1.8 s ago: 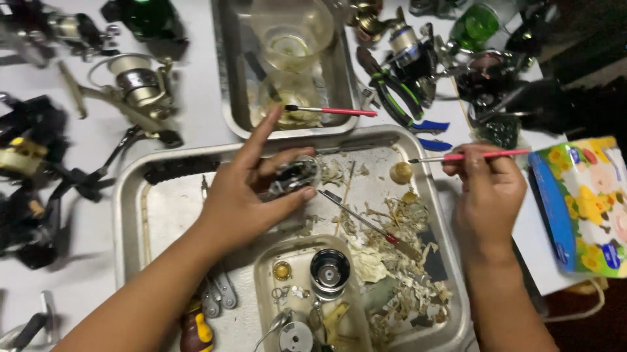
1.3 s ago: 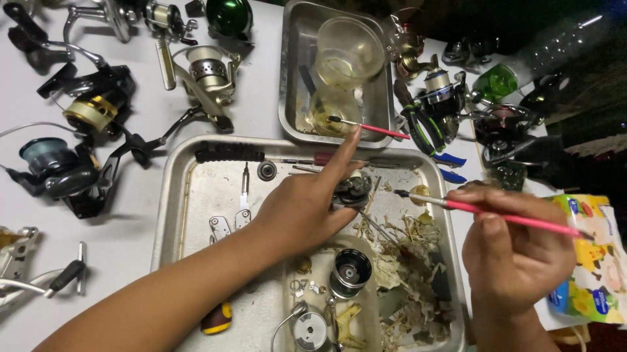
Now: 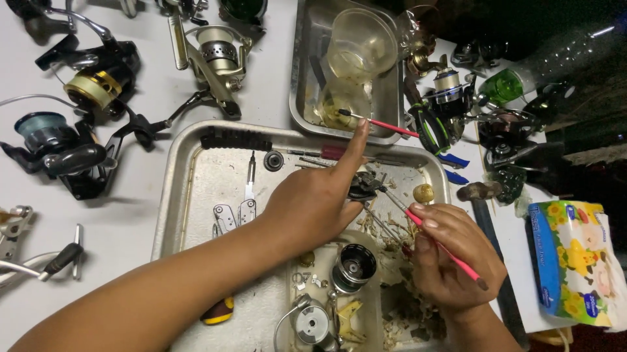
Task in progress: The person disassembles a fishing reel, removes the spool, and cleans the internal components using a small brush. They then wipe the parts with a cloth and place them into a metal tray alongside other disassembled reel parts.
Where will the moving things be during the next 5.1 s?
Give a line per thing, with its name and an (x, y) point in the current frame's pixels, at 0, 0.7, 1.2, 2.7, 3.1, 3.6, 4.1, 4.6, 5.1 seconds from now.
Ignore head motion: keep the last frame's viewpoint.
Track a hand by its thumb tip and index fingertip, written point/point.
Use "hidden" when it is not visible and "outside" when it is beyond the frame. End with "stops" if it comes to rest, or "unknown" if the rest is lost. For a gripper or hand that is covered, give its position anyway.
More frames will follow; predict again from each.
open fishing reel body with gears: (363, 186) (364, 186) (365, 187) (360, 180) (363, 174) (363, 175) (353, 162) (365, 170) (364, 168)
small pink-handled brush: (433, 238) (423, 247) (421, 251) (502, 215) (447, 229) (435, 232) hidden hidden hidden
left hand: (360, 209)/(362, 125) (362, 212)/(365, 127) (362, 212)/(366, 128) (361, 207)/(351, 111) (369, 198)/(349, 99) (370, 199)/(349, 102) (373, 181)/(335, 103) (380, 188)/(346, 112) (378, 185)/(342, 111)
right hand: (425, 230)/(425, 225) (415, 244)/(414, 236) (409, 254)/(412, 240) (489, 214)/(494, 209) (448, 238)/(442, 227) (429, 237)/(428, 226) (444, 204)/(444, 198) (390, 184)/(393, 177) (390, 184)/(390, 171)

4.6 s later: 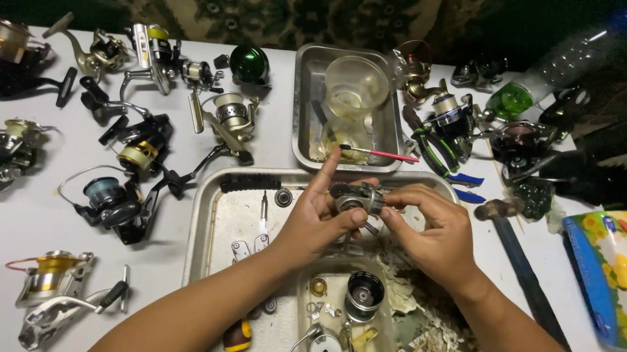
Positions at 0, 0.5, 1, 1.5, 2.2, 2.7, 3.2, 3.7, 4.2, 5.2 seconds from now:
left hand: (364, 215)/(337, 148) (361, 212)/(334, 148) (363, 213)/(334, 147) (369, 217)/(339, 148) (370, 217)/(340, 146) (369, 220)/(342, 145) (371, 219)/(343, 144) (369, 220)/(343, 144) (373, 224)/(347, 146) (372, 226)/(345, 144)
right hand: (382, 210)/(384, 202) (385, 209)/(385, 197) (386, 211)/(388, 202) (388, 211)/(387, 209) (387, 212)/(387, 209) (388, 213)/(387, 212) (388, 214)/(387, 207) (385, 214)/(388, 206) (394, 209)/(392, 222) (393, 211)/(389, 222)

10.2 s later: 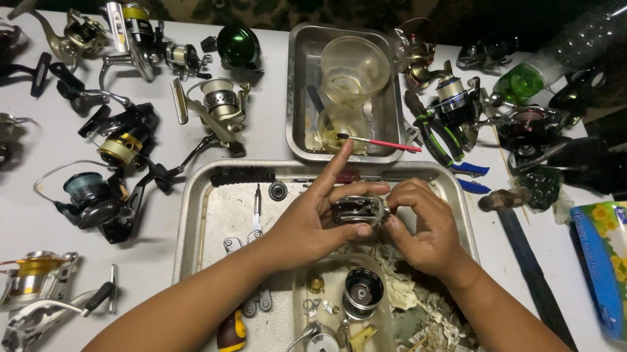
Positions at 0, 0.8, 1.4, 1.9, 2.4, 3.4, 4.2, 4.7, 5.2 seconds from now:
left hand: (372, 232)/(350, 138) (363, 231)/(346, 134) (361, 231)/(348, 139) (361, 235)/(351, 139) (365, 238)/(354, 142) (359, 234)/(361, 149) (364, 230)/(355, 145) stops
right hand: (389, 218)/(388, 208) (395, 211)/(398, 203) (396, 210)/(397, 204) (398, 211)/(395, 207) (400, 210)/(397, 210) (400, 209)/(396, 215) (394, 209)/(392, 207) stops

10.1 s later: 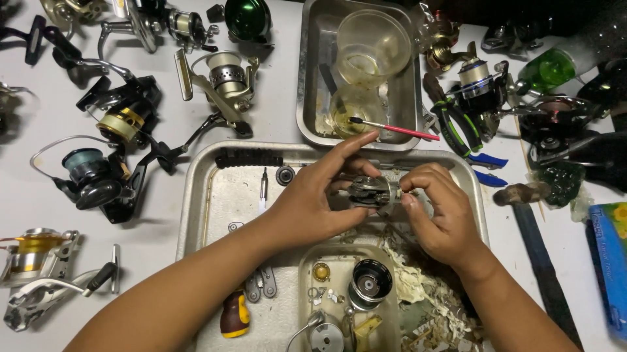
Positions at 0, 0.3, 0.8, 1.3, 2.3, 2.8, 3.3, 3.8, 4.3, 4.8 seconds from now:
left hand: (370, 213)/(377, 132) (373, 211)/(371, 127) (376, 208)/(367, 125) (374, 206)/(364, 127) (375, 207)/(367, 129) (374, 205)/(365, 129) (376, 207)/(367, 129) (373, 213)/(377, 134) stops

